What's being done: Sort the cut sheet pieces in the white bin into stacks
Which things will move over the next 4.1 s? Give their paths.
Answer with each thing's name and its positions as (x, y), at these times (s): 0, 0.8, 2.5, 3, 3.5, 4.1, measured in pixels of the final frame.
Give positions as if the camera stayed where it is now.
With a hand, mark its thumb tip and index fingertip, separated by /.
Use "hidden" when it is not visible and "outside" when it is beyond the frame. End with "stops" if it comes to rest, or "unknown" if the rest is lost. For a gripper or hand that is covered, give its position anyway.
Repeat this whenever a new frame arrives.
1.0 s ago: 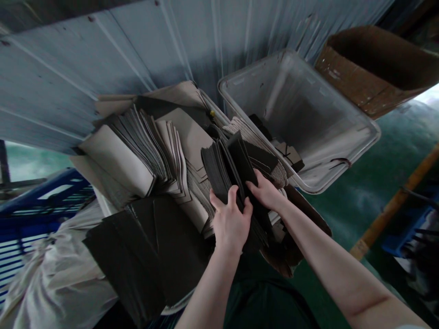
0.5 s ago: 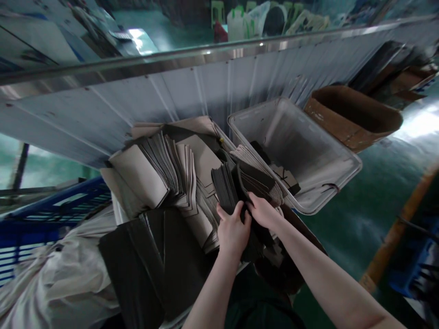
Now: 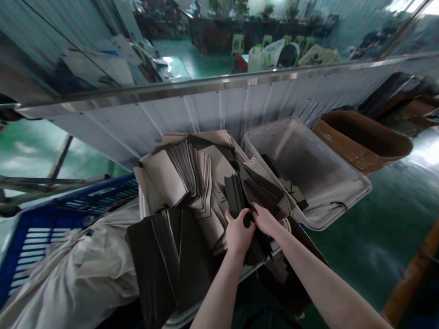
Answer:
stack of dark rectangular sheets: (239, 208) (229, 229) hidden hidden hidden hidden
single dark sheet: (252, 208) (262, 198) (252, 218) stops
left hand: (252, 222)/(248, 212) (221, 234)/(221, 226) unknown
right hand: (253, 211)/(248, 205) (260, 191)/(262, 188) unknown

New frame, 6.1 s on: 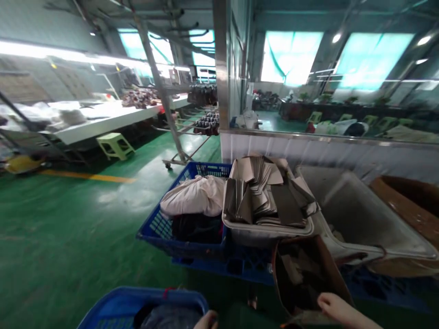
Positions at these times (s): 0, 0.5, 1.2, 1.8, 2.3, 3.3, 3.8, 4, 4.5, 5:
stack of dark curved-edge sheets: (241, 201) (241, 201) (244, 197) (248, 198) (245, 197) (250, 198) (250, 197) (250, 197) (245, 200) (250, 208)
left hand: (218, 323)/(221, 316) (242, 224)/(239, 220) (247, 196)/(240, 189) (250, 198)/(245, 195) (249, 200)/(245, 198) (253, 198)/(247, 192) (253, 198)/(248, 193) (253, 197)/(248, 194) (244, 188)/(240, 187) (247, 196)/(252, 200)
right hand: (319, 302)/(324, 309) (295, 245)/(292, 248) (270, 238)/(268, 242) (260, 206)/(259, 210) unknown

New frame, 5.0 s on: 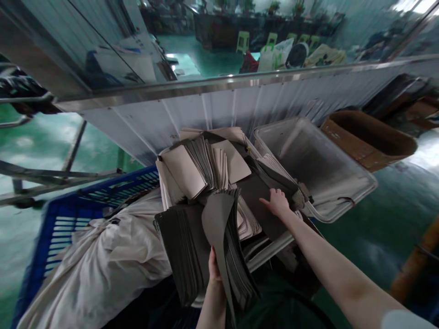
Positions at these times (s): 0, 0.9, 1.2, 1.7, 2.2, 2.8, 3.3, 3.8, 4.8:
single dark sheet: (264, 206) (267, 220) (269, 214) (262, 209) hidden hidden hidden hidden hidden
stack of dark curved-edge sheets: (225, 245) (264, 218) (265, 213) (261, 207) (265, 202) (267, 201) (265, 200) stops
left hand: (213, 247)/(225, 244) (255, 212)/(260, 209) (260, 207)/(249, 198) (254, 203)/(250, 197) (260, 203)/(250, 196) (263, 208)/(252, 196) (264, 207)/(253, 196) (261, 209)/(252, 197) (269, 210)/(262, 209)
right hand: (259, 204)/(265, 196) (276, 195)/(269, 193) (272, 204)/(271, 186) (259, 203)/(262, 186) (264, 200)/(262, 191) (264, 196)/(261, 193) stops

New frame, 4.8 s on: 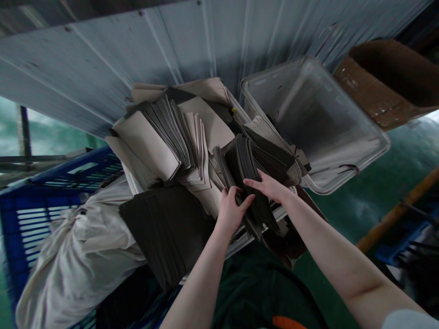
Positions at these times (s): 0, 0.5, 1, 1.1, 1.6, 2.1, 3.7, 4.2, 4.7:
left hand: (252, 196)/(244, 193) (247, 197)/(242, 195) (246, 197)/(241, 192) (244, 198)/(240, 185) (256, 194)/(249, 193) stops

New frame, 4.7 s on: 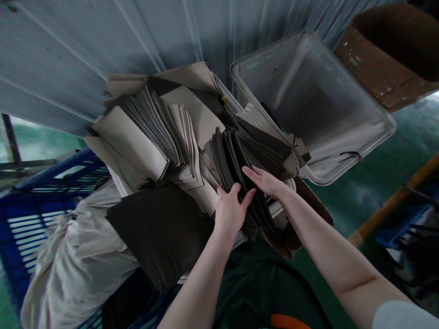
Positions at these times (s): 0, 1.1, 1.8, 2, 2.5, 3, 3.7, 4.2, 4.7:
stack of dark curved-edge sheets: (237, 178) (236, 179) (233, 179) (232, 178) (231, 175) (226, 179) (223, 182) (216, 184) (216, 185)
beige cut sheet: (200, 115) (200, 115) (200, 115) (200, 115) (200, 115) (200, 115) (202, 104) (247, 184) (247, 197)
left hand: (252, 192)/(243, 190) (244, 195)/(240, 180) (250, 192)/(242, 191) (251, 195)/(242, 190) (246, 198)/(245, 194) (242, 208)/(243, 202) (237, 204)/(239, 200) (236, 202)/(231, 195) (239, 197)/(231, 193)

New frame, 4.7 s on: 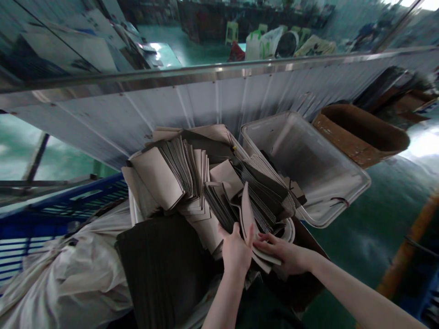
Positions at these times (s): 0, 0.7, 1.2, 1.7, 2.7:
stack of dark curved-edge sheets: (229, 217) (231, 216) (222, 222) (224, 219) (221, 226)
beige cut sheet: (254, 230) (259, 243) (251, 237) hidden (249, 256)
beige cut sheet: (226, 177) (225, 176) (238, 154) (255, 245) (255, 237)
left hand: (248, 228)/(240, 226) (245, 233)/(241, 229) (236, 240)/(233, 224) (235, 235)/(234, 225) (228, 241)/(225, 227)
right hand: (279, 270)/(258, 242) (233, 185)/(233, 180) (238, 144)/(236, 132) (254, 223)/(248, 211) (232, 236)/(228, 212)

